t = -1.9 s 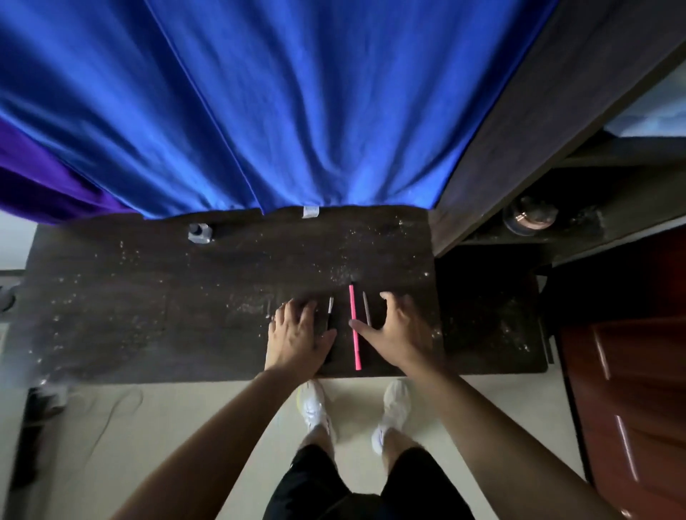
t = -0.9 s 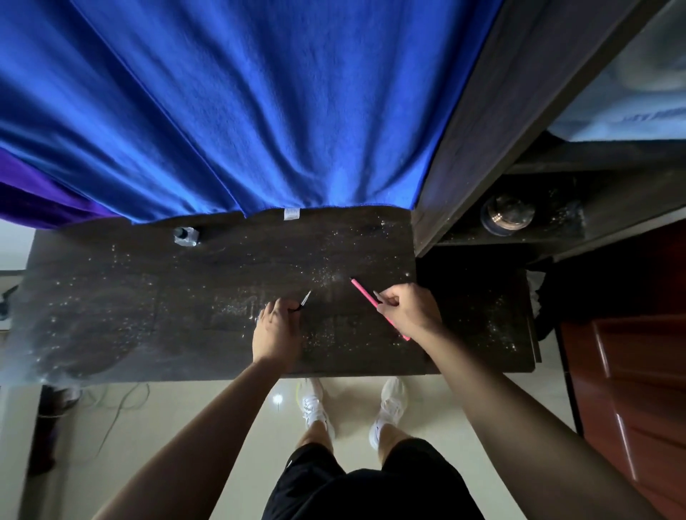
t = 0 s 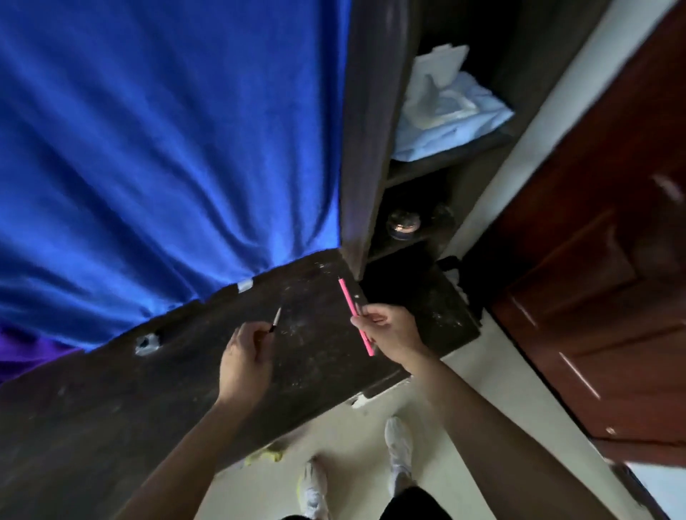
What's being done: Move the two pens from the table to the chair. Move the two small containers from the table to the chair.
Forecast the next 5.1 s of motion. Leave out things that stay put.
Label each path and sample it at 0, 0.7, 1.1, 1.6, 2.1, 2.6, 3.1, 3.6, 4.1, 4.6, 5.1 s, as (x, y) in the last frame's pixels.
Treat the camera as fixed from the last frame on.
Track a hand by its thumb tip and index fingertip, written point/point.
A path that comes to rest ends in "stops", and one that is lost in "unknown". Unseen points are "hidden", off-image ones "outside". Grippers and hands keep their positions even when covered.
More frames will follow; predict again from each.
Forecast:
thin black pen with silver tip: (271, 329) outside hidden hidden hidden outside outside outside outside hidden hidden
pink pen with a thin grey pen: (356, 316) outside hidden hidden hidden hidden outside outside outside hidden hidden
left hand: (269, 339)/(269, 332) outside unknown
right hand: (352, 319)/(355, 317) outside unknown

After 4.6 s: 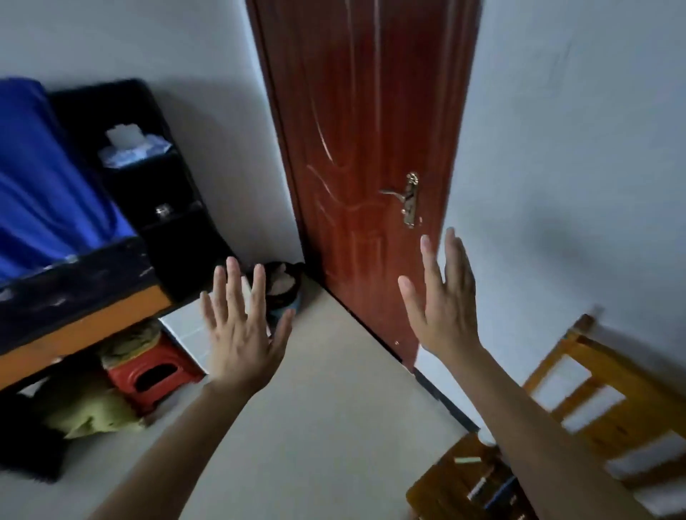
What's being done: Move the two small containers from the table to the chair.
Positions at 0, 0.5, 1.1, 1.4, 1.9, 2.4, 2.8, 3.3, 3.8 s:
small clear bottle with black cap: (5, 294) (5, 294) (5, 294) (5, 294) (5, 294) (15, 303) (48, 281) (89, 254) (80, 244)
left hand: (289, 311)/(258, 269) outside outside outside outside (19, 313)/(18, 299) (42, 302)/(51, 292) (95, 249)/(91, 249) (88, 241)/(80, 238)
right hand: (405, 276)/(427, 238) (39, 291)/(38, 245) (29, 268)/(31, 239) (23, 269)/(24, 244) (41, 310)/(55, 294) (46, 314)/(58, 298) (84, 295)/(99, 278) (140, 226)/(156, 213) (142, 221)/(159, 209)

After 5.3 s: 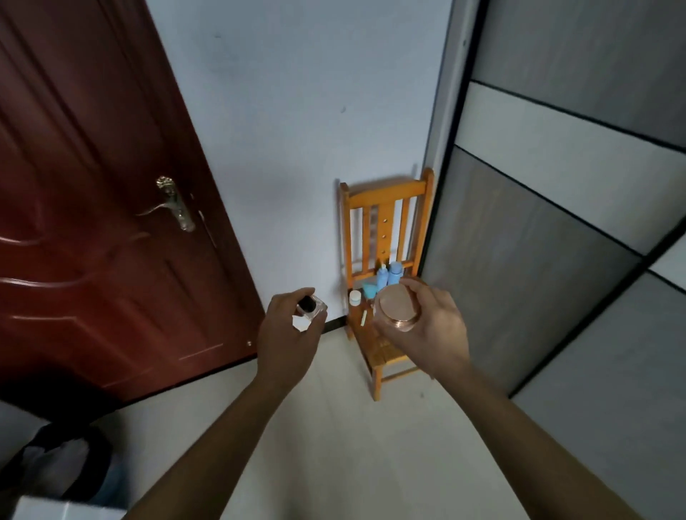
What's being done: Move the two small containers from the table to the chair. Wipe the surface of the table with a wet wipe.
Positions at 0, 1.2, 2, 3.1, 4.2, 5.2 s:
small clear bottle with black cap: (310, 308) (397, 260) (371, 329) (434, 218) hidden hidden
round rose-gold jar: (397, 307) (438, 237) (424, 296) (468, 206) hidden hidden
left hand: (323, 312)/(316, 292) (402, 263)/(395, 258) (376, 324)/(372, 322) (354, 125)/(336, 100) outside unknown
right hand: (376, 321)/(403, 284) (429, 246)/(436, 233) (420, 302)/(425, 288) (418, 112)/(423, 86) (17, 479)/outside outside

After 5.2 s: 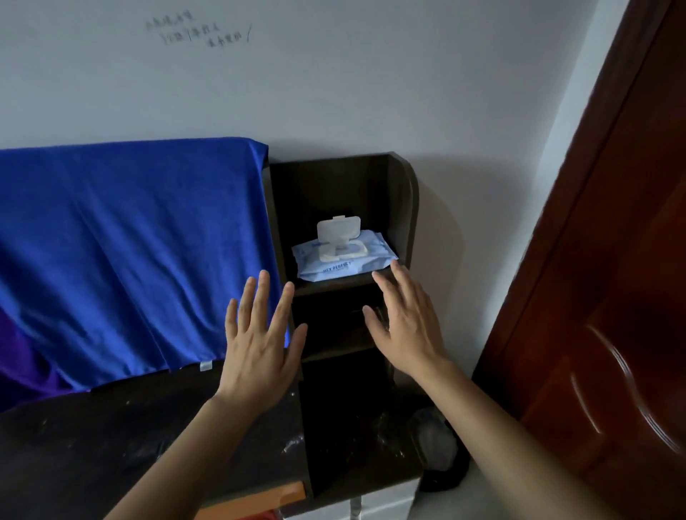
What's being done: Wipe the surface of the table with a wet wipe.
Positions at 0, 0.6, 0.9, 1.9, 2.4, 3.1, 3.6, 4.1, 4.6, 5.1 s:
white wet wipe: hidden hidden hidden hidden hidden hidden hidden (349, 246) (358, 218) (365, 238)
left hand: (299, 328)/(286, 286) (345, 263)/(339, 237) (344, 259)/(339, 239) (337, 269)/(314, 256) (337, 269)/(314, 256) (338, 269)/(314, 256) (337, 267)/(314, 256) (337, 267)/(314, 255) (338, 266)/(316, 253) (333, 290)/(317, 267)
right hand: (368, 309)/(379, 275) (366, 253)/(368, 235) (359, 255)/(355, 250) (339, 253)/(339, 247) (342, 251)/(342, 245) (342, 249)/(345, 249) (351, 245)/(352, 242) (348, 244)/(351, 244) (367, 198)/(367, 198) (371, 218)/(372, 219)

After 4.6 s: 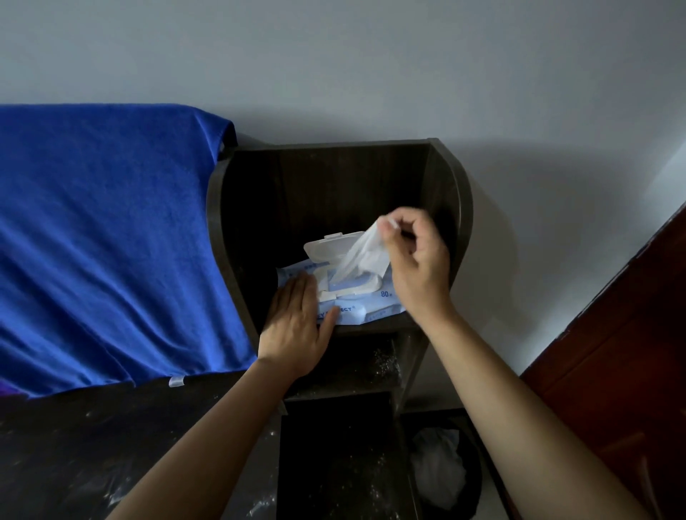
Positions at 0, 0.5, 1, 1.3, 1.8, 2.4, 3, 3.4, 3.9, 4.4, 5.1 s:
white wet wipe: (364, 254) (368, 304) (303, 439) (227, 478) (218, 498) (230, 408) (233, 412) (236, 482) (213, 480) (180, 430) (142, 440)
left hand: (334, 307)/(308, 277) (321, 346)/(302, 307) (215, 479)/(200, 447) (152, 511)/(141, 476) (156, 504)/(154, 478) (163, 491)/(157, 464) (163, 492)/(157, 462) (165, 492)/(157, 462) (165, 493)/(158, 464) (109, 493)/(98, 470) (73, 485)/(70, 460)
right hand: (384, 223)/(382, 224) (383, 270)/(384, 271) (278, 401)/(287, 405) (211, 442)/(218, 450) (253, 453)/(280, 426) (214, 411)/(238, 380) (218, 419)/(241, 385) (219, 504)/(232, 453) (197, 509)/(195, 469) (156, 452)/(174, 412) (117, 460)/(141, 420)

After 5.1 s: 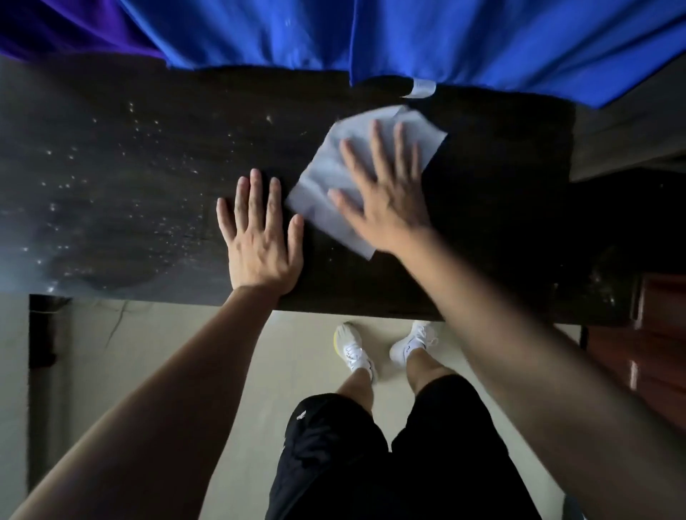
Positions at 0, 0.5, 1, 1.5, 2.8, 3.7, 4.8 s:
white wet wipe: (362, 175) (516, 280) (374, 206) (336, 161) (217, 130) (255, 201) (186, 225)
left hand: (294, 216)/(268, 182) (297, 215)/(269, 181) (296, 214)/(269, 180) (299, 215)/(267, 182) (203, 220)/(182, 179) (126, 208)/(99, 161) (54, 209)/(12, 171)
right hand: (336, 194)/(350, 145) (504, 281)/(550, 255) (352, 225)/(364, 171) (309, 191)/(308, 134) (194, 135)/(198, 86) (221, 217)/(241, 160) (157, 249)/(171, 192)

